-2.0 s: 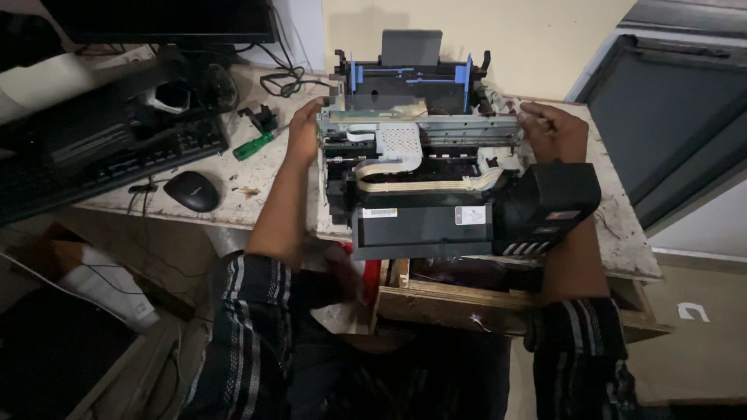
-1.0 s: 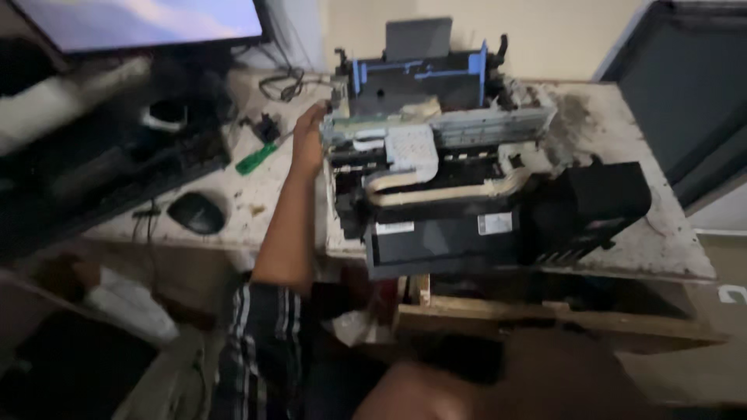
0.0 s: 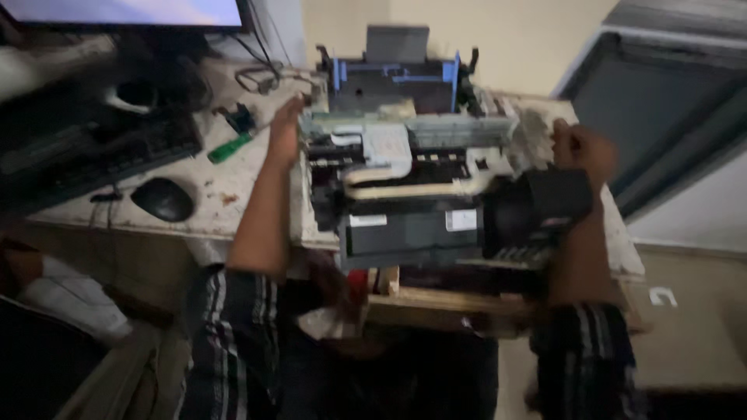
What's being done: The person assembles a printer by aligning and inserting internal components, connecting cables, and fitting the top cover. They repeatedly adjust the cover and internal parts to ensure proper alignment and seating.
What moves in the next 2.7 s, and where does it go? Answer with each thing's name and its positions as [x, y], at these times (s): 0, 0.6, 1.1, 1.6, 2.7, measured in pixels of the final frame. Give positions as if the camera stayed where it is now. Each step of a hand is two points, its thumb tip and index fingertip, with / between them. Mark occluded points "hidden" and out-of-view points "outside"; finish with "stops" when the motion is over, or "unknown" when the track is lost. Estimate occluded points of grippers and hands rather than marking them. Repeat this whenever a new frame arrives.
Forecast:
left hand: [299, 92]/[311, 95] [305, 89]/[313, 90] [303, 88]/[314, 94] [303, 89]/[313, 95] [311, 97]/[316, 76]
right hand: [559, 125]/[558, 137] [520, 125]/[521, 110] [513, 129]/[510, 109] stops

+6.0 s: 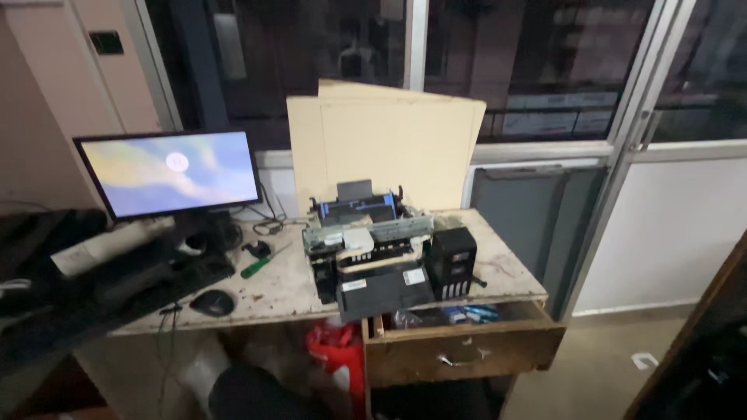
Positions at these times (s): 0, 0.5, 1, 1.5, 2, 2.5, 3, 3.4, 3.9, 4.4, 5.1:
right hand: [560, 48]/[567, 51] [553, 89]/[560, 89] [505, 114]/[514, 109] [414, 222]/[424, 224] [421, 226]/[436, 236] [427, 221]/[452, 233] stops

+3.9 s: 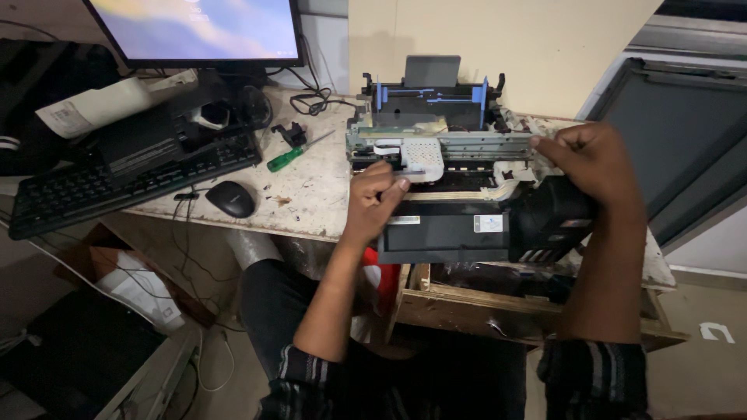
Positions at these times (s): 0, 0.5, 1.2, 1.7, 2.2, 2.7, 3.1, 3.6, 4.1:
left hand: [406, 181]/[384, 198] [408, 181]/[381, 197] [402, 183]/[380, 198] [400, 183]/[374, 201] [400, 184]/[372, 200] [404, 179]/[377, 198] [364, 304]/[355, 299] [423, 342]/[425, 332] [417, 360]/[431, 344]
right hand: [538, 144]/[567, 171] [540, 142]/[564, 169] [539, 143]/[571, 171] [536, 142]/[576, 169] [544, 137]/[565, 168] [557, 124]/[548, 142] [562, 120]/[552, 124] [568, 125]/[561, 118] [565, 127]/[562, 119]

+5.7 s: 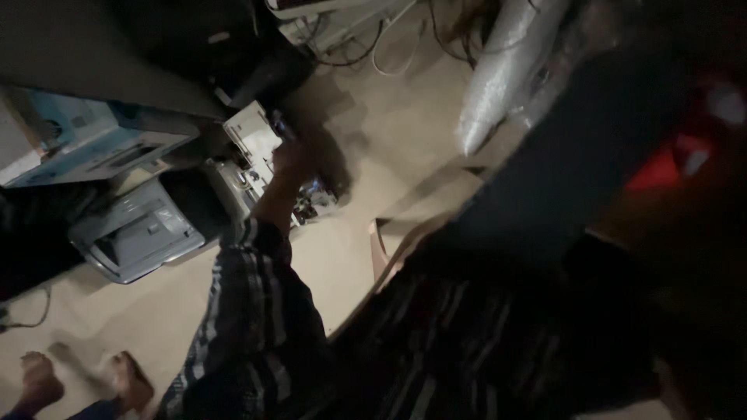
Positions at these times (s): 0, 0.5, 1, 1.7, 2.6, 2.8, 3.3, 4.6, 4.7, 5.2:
white and black printer mechanism assembly: [274, 166] [264, 175] [264, 177] hidden hidden hidden hidden hidden hidden hidden
left hand: [319, 160]/[308, 146] [342, 179]/[315, 163] [370, 182]/[359, 169] outside outside outside outside outside outside unknown

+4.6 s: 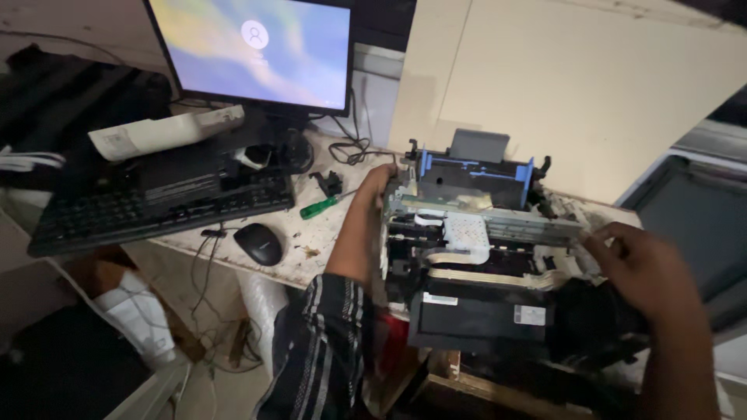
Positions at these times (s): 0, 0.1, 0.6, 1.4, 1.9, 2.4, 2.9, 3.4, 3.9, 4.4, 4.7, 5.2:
black printer top cover (scanner unit): [70, 105] [70, 105] [70, 105] [50, 121] [22, 159] outside [270, 71] [541, 70] [516, 84] [527, 104] [521, 106] [518, 165]
white flat ribbon cable: [32, 160] [32, 160] [32, 160] [10, 172] outside outside [238, 167] [427, 176] [387, 184] [390, 189] [393, 187] [388, 193]
left hand: [402, 164]/[408, 174] [398, 160]/[397, 168] outside outside unknown

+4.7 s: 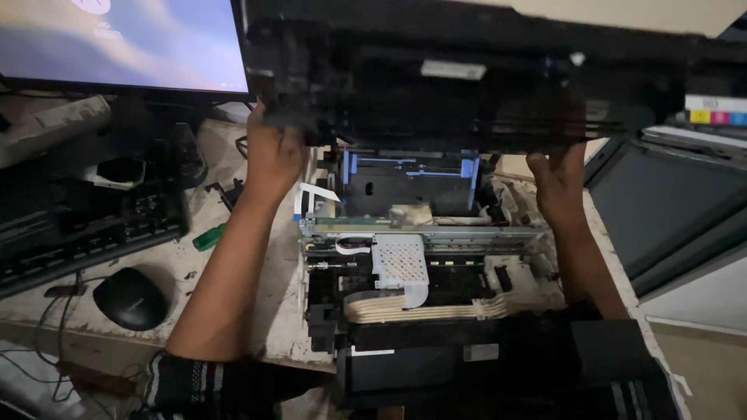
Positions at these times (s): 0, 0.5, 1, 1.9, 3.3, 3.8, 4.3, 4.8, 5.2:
black printer top cover (scanner unit): [461, 82] [463, 153] [461, 116] [462, 161] [461, 102] [457, 106] [453, 110] stops
white flat ribbon cable: [315, 194] [311, 200] [307, 206] [323, 209] [327, 190] [330, 195] [335, 193] [340, 198] [341, 201]
left hand: [296, 116]/[302, 111] [301, 116]/[308, 116] [292, 143]/[293, 137] [308, 139]/[307, 130] [309, 114]/[322, 113] [309, 117]/[327, 105] [310, 119]/[326, 102] [316, 117]/[325, 110] [318, 119]/[324, 107]
right hand: [529, 152]/[565, 107] [524, 172]/[572, 121] [528, 174]/[532, 158] [528, 179]/[538, 163] [375, 219]/[371, 184] [351, 192]/[350, 190] [358, 213]/[357, 193] [361, 209]/[358, 205] [356, 216]/[353, 205]

